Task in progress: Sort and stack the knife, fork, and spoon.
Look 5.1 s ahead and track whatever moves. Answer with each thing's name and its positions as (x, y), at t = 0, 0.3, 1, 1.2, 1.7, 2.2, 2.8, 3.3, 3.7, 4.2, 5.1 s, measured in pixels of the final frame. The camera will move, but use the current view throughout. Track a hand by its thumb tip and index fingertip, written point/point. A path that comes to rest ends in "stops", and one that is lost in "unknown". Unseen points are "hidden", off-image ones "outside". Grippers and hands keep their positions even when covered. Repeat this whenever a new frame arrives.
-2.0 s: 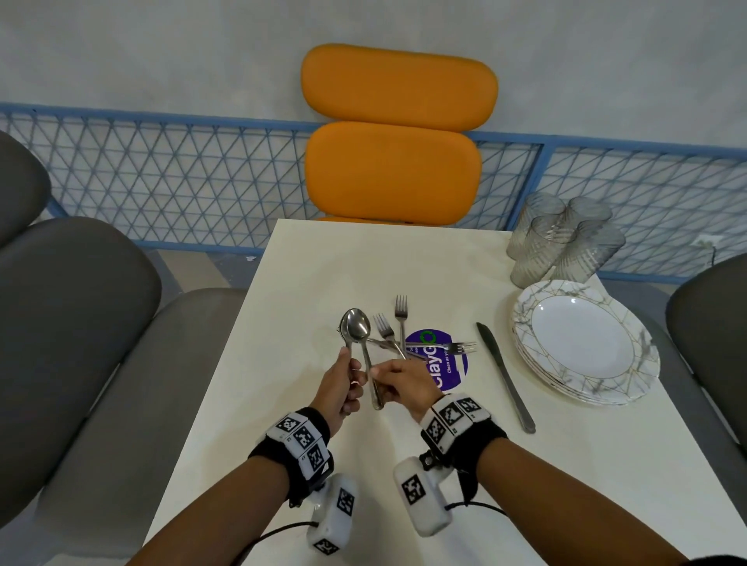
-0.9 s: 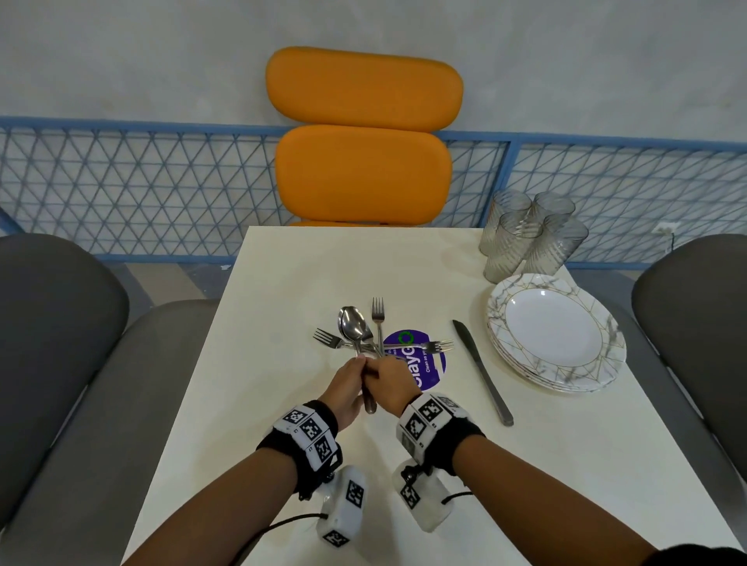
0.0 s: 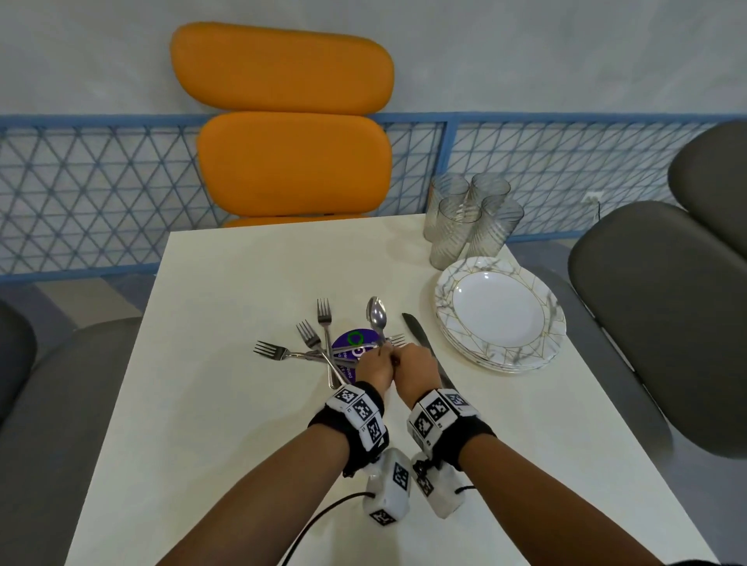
bunch of metal spoons: (382, 335) (404, 341) (405, 359) (403, 360) (392, 363) stops
bunch of metal forks: (324, 352) (324, 352) (312, 343) (292, 340) (293, 340) (259, 363) (233, 364) (222, 364) (223, 364) (225, 366) (275, 360)
left hand: (388, 344)/(400, 360) (384, 326)/(391, 349) (339, 327)/(338, 324) (343, 323)/(343, 319) (292, 307)/(294, 305) (231, 357)/(238, 350) (237, 347)/(247, 356) (235, 359)/(244, 362) (241, 350)/(249, 363) (221, 353)/(239, 365) (274, 344)/(296, 347)
right hand: (403, 358)/(392, 358) (405, 362)/(411, 374) (414, 382)/(421, 386) (411, 380)/(416, 384) (369, 360)/(368, 348) (306, 369)/(308, 368) (261, 371)/(264, 391) (284, 372)/(289, 375) (249, 388)/(252, 393) (302, 365)/(301, 362) (292, 352)/(279, 357)

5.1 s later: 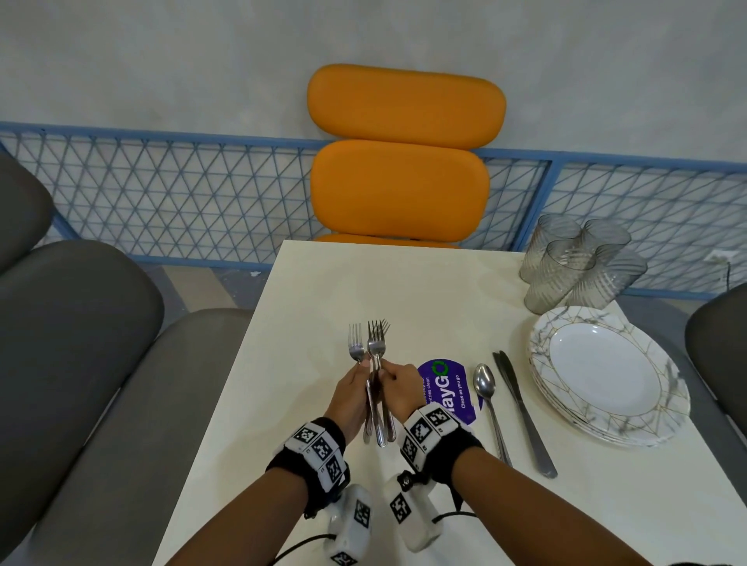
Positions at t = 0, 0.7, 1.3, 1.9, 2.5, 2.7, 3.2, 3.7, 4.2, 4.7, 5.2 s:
bunch of metal forks: (373, 376) (382, 383) (388, 379) (392, 379) (387, 380) (388, 376) (384, 373) (393, 364) (422, 375) (484, 380) (486, 378)
left hand: (370, 359)/(388, 366) (377, 365)/(400, 374) (384, 365)/(402, 375) (387, 370)/(400, 379) (382, 365)/(398, 375) (384, 365)/(398, 369) (383, 361)/(399, 367) (382, 339)/(411, 362) (414, 360)/(435, 374) (469, 387)/(479, 399) (452, 400)/(455, 408)
right hand: (384, 370)/(371, 372) (377, 368)/(370, 374) (386, 379)/(374, 367) (389, 376)/(383, 377) (385, 374)/(380, 372) (389, 370)/(383, 368) (385, 367)/(376, 359) (387, 361)/(381, 354) (418, 392)/(410, 376) (473, 403)/(465, 405) (466, 410)/(463, 415)

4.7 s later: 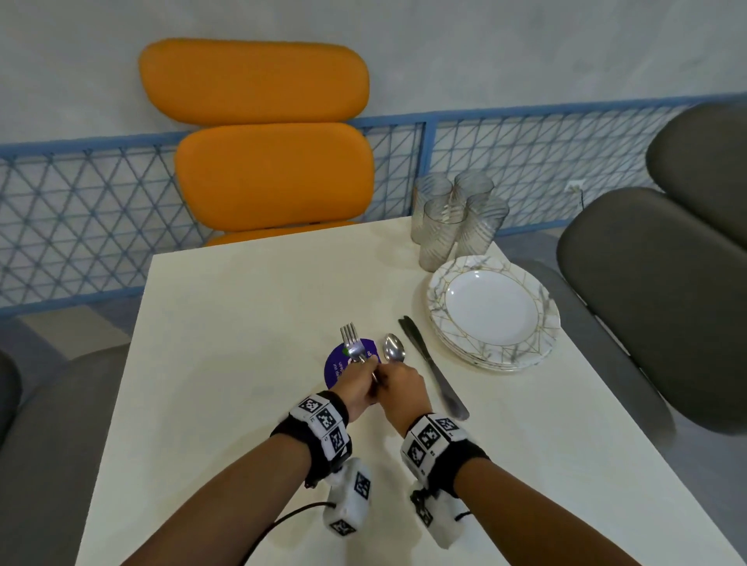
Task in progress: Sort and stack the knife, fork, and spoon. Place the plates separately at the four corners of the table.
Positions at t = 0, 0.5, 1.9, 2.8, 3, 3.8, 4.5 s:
white marble-patterned plate: (491, 308) (491, 308) (541, 349) (430, 379) (485, 345) (525, 365) (523, 365)
white marble-patterned plate: hidden hidden hidden hidden (367, 400) (324, 415) (343, 402)
left hand: (378, 360)/(389, 368) (366, 377)/(371, 383) (442, 360)/(442, 364) (344, 416)/(352, 411) (324, 429)/(324, 418) (280, 449)/(294, 447) (296, 434)/(300, 421)
right hand: (382, 375)/(377, 379) (380, 382)/(380, 387) (593, 378)/(593, 358) (506, 360)/(526, 383) (560, 348)/(562, 358) (571, 407)/(590, 406) (571, 388)/(599, 391)

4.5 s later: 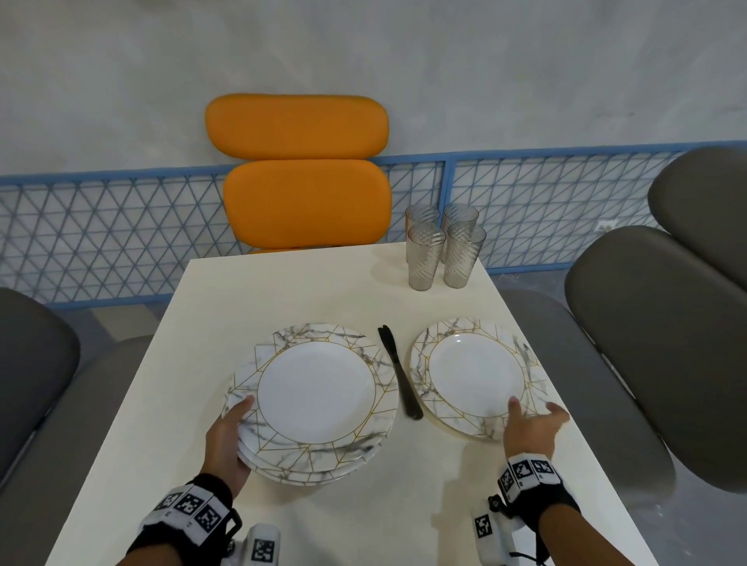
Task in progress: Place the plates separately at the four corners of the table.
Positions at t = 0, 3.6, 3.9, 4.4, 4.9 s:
white marble-patterned plate: (315, 392) (326, 279) stops
white marble-patterned plate: hidden outside (228, 512) (361, 539) (368, 546)
left hand: (257, 399)/(267, 394) outside (122, 520)/(154, 504) (282, 551)/outside (265, 563)/(265, 561)
right hand: (514, 399)/(546, 406) (243, 414)/(256, 408) (297, 457)/(293, 458) (432, 499)/(430, 489) (437, 499)/(434, 482)

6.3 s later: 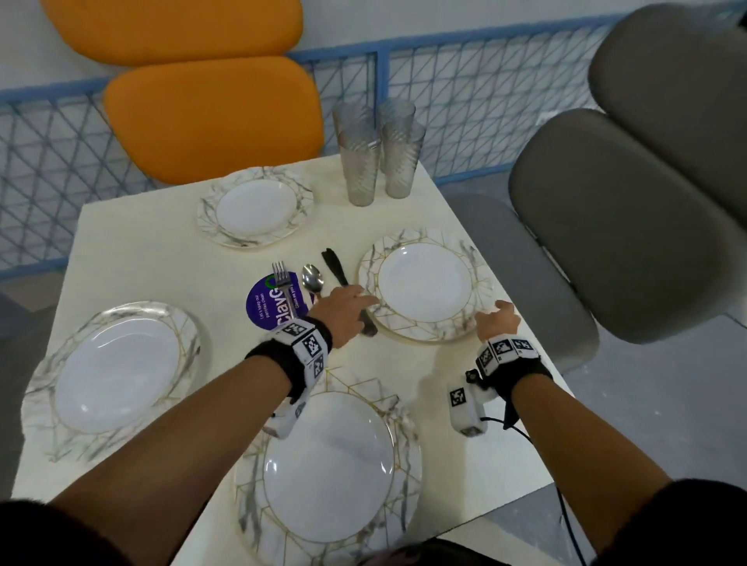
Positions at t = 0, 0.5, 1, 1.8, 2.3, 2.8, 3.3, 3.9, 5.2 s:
white marble-patterned plate: (114, 376) (114, 376) (114, 376) (114, 376) (114, 376) (114, 376) (129, 371) (129, 360) (125, 355)
left hand: (359, 319)/(375, 295) (371, 320)/(389, 300) (370, 306)/(382, 288) (220, 241)/(218, 231) (221, 241)/(220, 237) (189, 258)/(193, 250) (47, 432)/(28, 412) (42, 438)/(43, 419) (209, 426)/(215, 410)
right hand: (479, 318)/(496, 307) (478, 312)/(484, 309) (489, 295)/(503, 288) (307, 225)/(309, 215) (304, 235)/(304, 230) (301, 240)/(299, 219) (216, 344)/(222, 327) (218, 360)/(216, 346) (327, 352)/(329, 357)

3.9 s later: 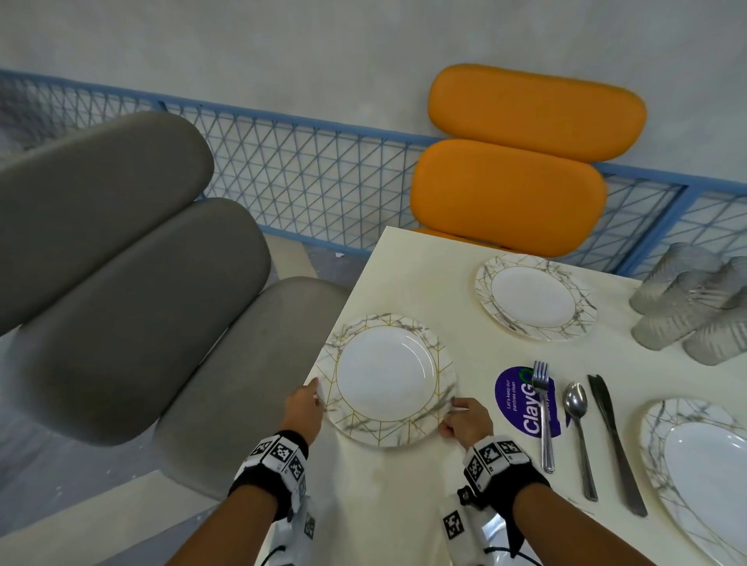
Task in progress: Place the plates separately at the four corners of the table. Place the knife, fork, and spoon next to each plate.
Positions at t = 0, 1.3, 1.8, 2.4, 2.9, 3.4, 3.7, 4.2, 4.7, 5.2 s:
bunch of table knives: (616, 443) (616, 443) (616, 443) (616, 443) (626, 427) (625, 431) (638, 444) (647, 458) (619, 478) (628, 528)
left hand: (313, 399)/(314, 382) (456, 500)/(456, 482) (460, 551)/(454, 524) (453, 542)/(450, 525) (469, 478)/(474, 479) (454, 530)/(446, 508) (456, 539)/(450, 516) (453, 535)/(446, 509) (582, 460)/(575, 471) (642, 526)/(622, 521)
right hand: (455, 423)/(452, 405) (599, 510)/(595, 515) outside/(638, 564) (651, 556)/(634, 546) (629, 479)/(624, 466) (616, 470)/(621, 465) (621, 474)/(637, 480) (621, 465)/(651, 480) (604, 481)/(618, 512) (635, 551)/outside

